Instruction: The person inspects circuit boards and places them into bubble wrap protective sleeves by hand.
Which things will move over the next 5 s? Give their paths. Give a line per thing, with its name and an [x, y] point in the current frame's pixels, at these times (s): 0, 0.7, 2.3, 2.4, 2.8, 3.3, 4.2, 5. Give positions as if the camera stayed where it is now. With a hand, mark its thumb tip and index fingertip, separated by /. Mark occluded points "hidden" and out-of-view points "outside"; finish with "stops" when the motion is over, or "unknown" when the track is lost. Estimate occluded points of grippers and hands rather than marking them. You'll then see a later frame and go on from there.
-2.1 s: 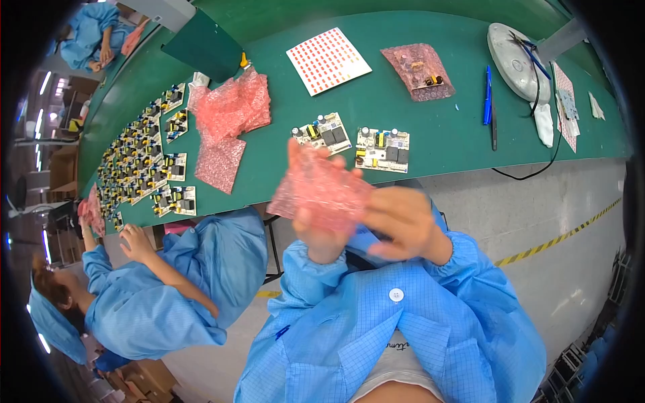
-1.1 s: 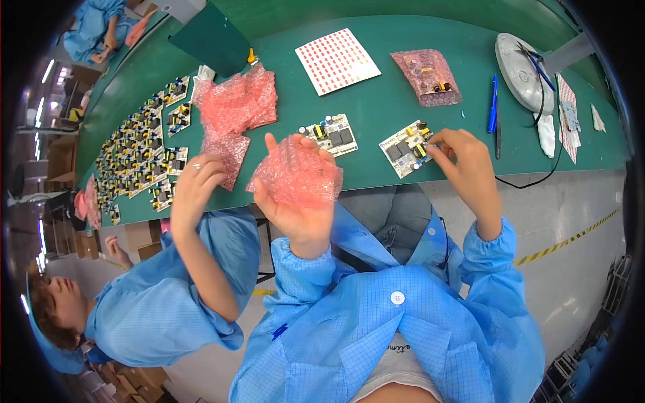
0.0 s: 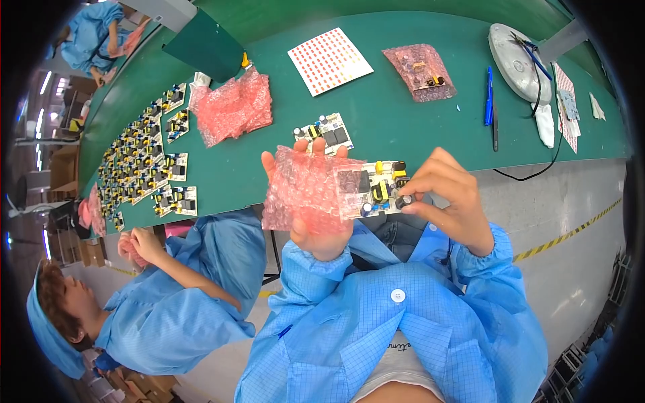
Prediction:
pink bubble wrap sleeve: [310, 191] [314, 189] [396, 107] stops
circuit board: [374, 189] [372, 187] [398, 108] stops
pink bubble wrap sleeve: hidden hidden [224, 110] [224, 110] [288, 132] [364, 159] [362, 184] [357, 206]
left hand: [294, 220]/[267, 150] [297, 216]/[270, 148] [231, 124]/[210, 118] [223, 124]/[202, 121] [247, 142]/[249, 140] [317, 168]/[308, 163] [369, 200]/[358, 191] [330, 217]/[309, 143]
right hand: [405, 213]/[406, 193] [400, 213]/[401, 194] [424, 134]/[422, 126] [426, 135]/[423, 127] [397, 169]/[398, 157] [392, 169]/[407, 153] [387, 221]/[385, 204] [366, 242]/[354, 224]

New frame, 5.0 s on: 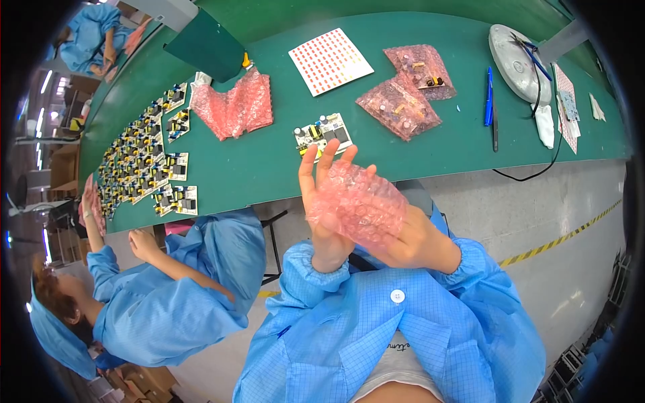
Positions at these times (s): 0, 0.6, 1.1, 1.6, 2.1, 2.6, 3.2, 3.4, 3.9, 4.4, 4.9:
circuit board: [322, 136] [322, 136] [322, 136] [322, 136] [319, 158] [332, 165] [339, 155] [339, 155] [339, 155] [339, 163] [344, 200]
pink bubble wrap sleeve: [357, 206] [343, 191] [340, 198] [275, 195] [257, 190] [260, 185] [309, 206] [316, 204] [316, 200] [265, 183] [265, 182]
left hand: [331, 216]/[310, 142] [326, 195]/[295, 151] [332, 218]/[296, 143] [244, 203]/[263, 151] [218, 199]/[247, 155] [219, 188]/[262, 150] [290, 234]/[276, 151] [295, 231]/[284, 147] [296, 219]/[283, 145] [227, 178]/[257, 145] [233, 191]/[239, 151]
right hand: [366, 241]/[354, 223] [363, 256]/[341, 209] [339, 256]/[322, 212] [342, 219]/[332, 189] [333, 175]/[334, 160] [368, 165]/[363, 151] [316, 266]/[292, 220] [318, 255]/[291, 215] [323, 257]/[302, 213] [372, 169]/[365, 152] [383, 202]/[378, 183]

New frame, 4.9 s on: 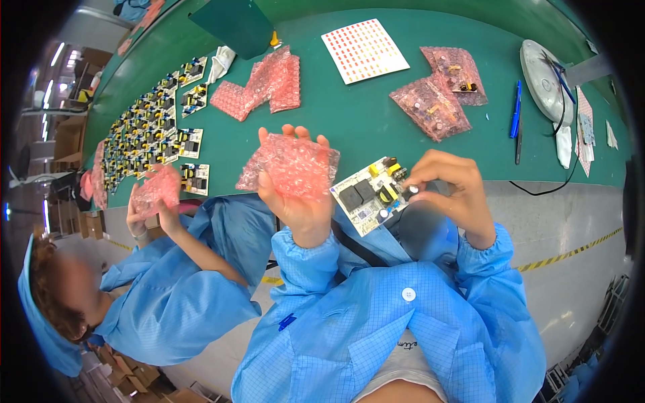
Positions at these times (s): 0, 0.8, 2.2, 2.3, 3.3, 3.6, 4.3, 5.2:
pink bubble wrap sleeve: [430, 107] [430, 107] [430, 107] [430, 107] [427, 115] [407, 121] [394, 121] [434, 96]
circuit board: [432, 108] [432, 108] [432, 108] [432, 108] [428, 117] [408, 124] [395, 123] [436, 97]
circuit board: [374, 195] [358, 181] [345, 176] [346, 173] [380, 126] [374, 131] [365, 136] [320, 2]
pink bubble wrap sleeve: [289, 167] [308, 187] [340, 178] [342, 173] [382, 126] [376, 130] [365, 135] [320, 0]
left hand: [255, 173]/[262, 131] [290, 212]/[262, 148] [375, 209]/[335, 128] [379, 209]/[346, 131] [382, 152]/[354, 96] [367, 159]/[353, 92] [364, 160]/[347, 88] [358, 44]/outside
right hand: [410, 202]/[408, 182] [389, 203]/[389, 183] [371, 202]/[377, 186] [371, 193]/[379, 179] [424, 139]/[439, 102] [409, 149]/[417, 109] [399, 152]/[400, 104] [437, 124]/[433, 78]

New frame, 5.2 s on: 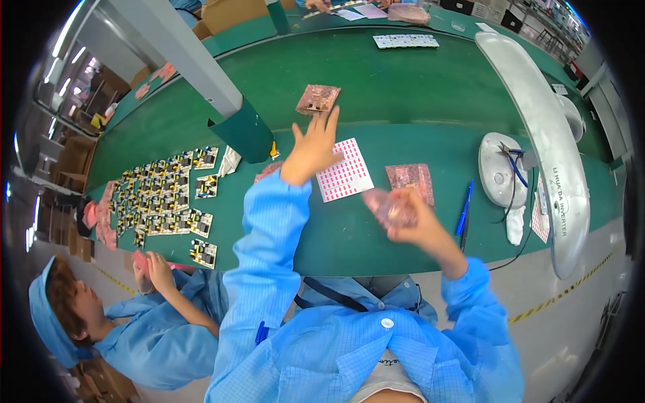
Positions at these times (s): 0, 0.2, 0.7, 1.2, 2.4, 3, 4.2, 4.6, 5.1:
pink bubble wrap sleeve: [390, 208] [371, 128] [302, 97] stops
circuit board: [392, 209] [373, 129] [301, 99] stops
circuit board in pink bubble wrap: [410, 182] [410, 182] [410, 182] [406, 167] [325, 103] stops
pink bubble wrap sleeve: [263, 188] [263, 188] [263, 188] [263, 188] [263, 188] [263, 188] [265, 185] [283, 177] [308, 183]
circuit board: [200, 223] [200, 223] [200, 223] [200, 223] [184, 225] [194, 230] [203, 230] stops
left hand: [337, 155]/[333, 107] [328, 210]/[326, 170] [343, 246]/[350, 217] [390, 239]/[395, 231] [389, 241]/[396, 227] [393, 249]/[400, 237] [261, 189]/[261, 192] [261, 182]/[284, 190] [300, 190]/[318, 201]
right hand: [388, 234]/[390, 194] [370, 147]/[376, 123] [351, 141]/[359, 110] [413, 181]/[412, 150] [202, 258]/[187, 222] [236, 252]/[208, 227] [287, 198]/[283, 193] [305, 217]/[291, 200] [317, 205]/[318, 184]

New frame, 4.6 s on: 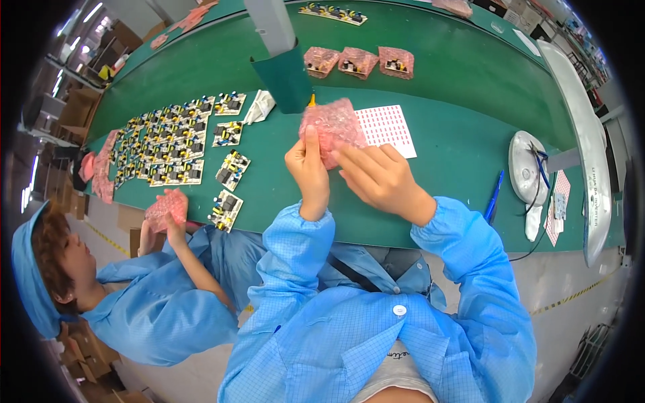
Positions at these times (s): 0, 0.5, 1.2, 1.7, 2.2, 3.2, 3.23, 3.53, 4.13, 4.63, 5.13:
pink bubble wrap sleeve: [332, 128] [360, 138] [372, 137] [374, 139] [289, 178] [226, 195] [228, 193] [228, 195] [234, 193] [227, 195] [212, 192]
circuit board: [233, 170] [233, 170] [233, 170] [233, 170] [233, 170] [233, 170] [233, 170] [233, 170] [233, 170] [233, 170] [261, 167]
left hand: [306, 130]/[327, 143] [347, 146]/[360, 162] [347, 144]/[357, 132] [340, 144]/[350, 128] [276, 179]/[273, 140] [198, 200]/[214, 165] [200, 199]/[215, 165] [212, 191]/[229, 159] [227, 189]/[237, 158] [227, 192]/[229, 158] [192, 190]/[208, 170]
right hand: [350, 174]/[342, 153] [363, 164]/[369, 142] [390, 143]/[370, 128] [401, 131]/[369, 124] [328, 166]/[303, 157] [282, 192]/[275, 176] [279, 201]/[269, 184] [273, 227]/[263, 199] [265, 234]/[270, 206] [254, 227]/[242, 195] [289, 171]/[288, 162]

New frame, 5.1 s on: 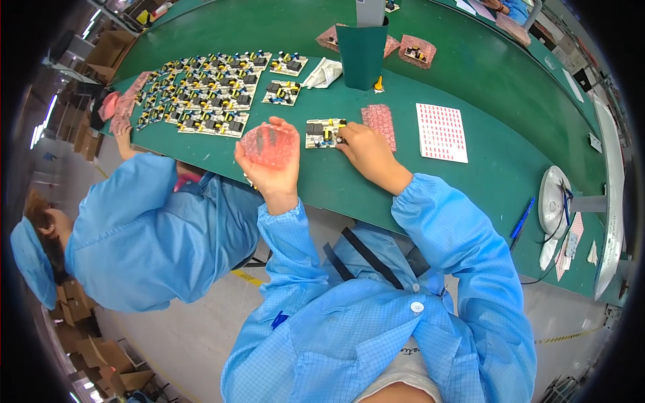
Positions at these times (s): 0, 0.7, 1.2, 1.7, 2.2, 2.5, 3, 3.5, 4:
pink bubble wrap sleeve: [269, 146] [287, 141] [321, 144] [370, 92] [430, 56] stops
circuit board: [326, 133] [338, 143] [336, 148] [370, 94] [429, 59] stops
circuit board: [260, 176] [260, 176] [260, 176] [260, 176] [271, 166] [284, 160] [373, 168] hidden hidden
pink bubble wrap sleeve: [379, 126] [379, 126] [379, 126] [379, 126] [379, 126] [376, 126] [385, 129] [383, 143] [391, 149]
left hand: [233, 142]/[255, 125] [254, 149]/[262, 112] [287, 160]/[272, 113] [364, 157]/[349, 124] [282, 171]/[252, 146] [296, 166]/[258, 141] [375, 145]/[371, 131] [347, 136]/[350, 136] [364, 151]/[365, 145]
right hand: [340, 146]/[341, 136] [354, 161]/[356, 147] [346, 169]/[346, 151] [383, 111]/[383, 100] [412, 69]/[419, 61] [370, 147]/[386, 133] [385, 155]/[404, 146] [409, 135]/[416, 138] [396, 148]/[408, 156]

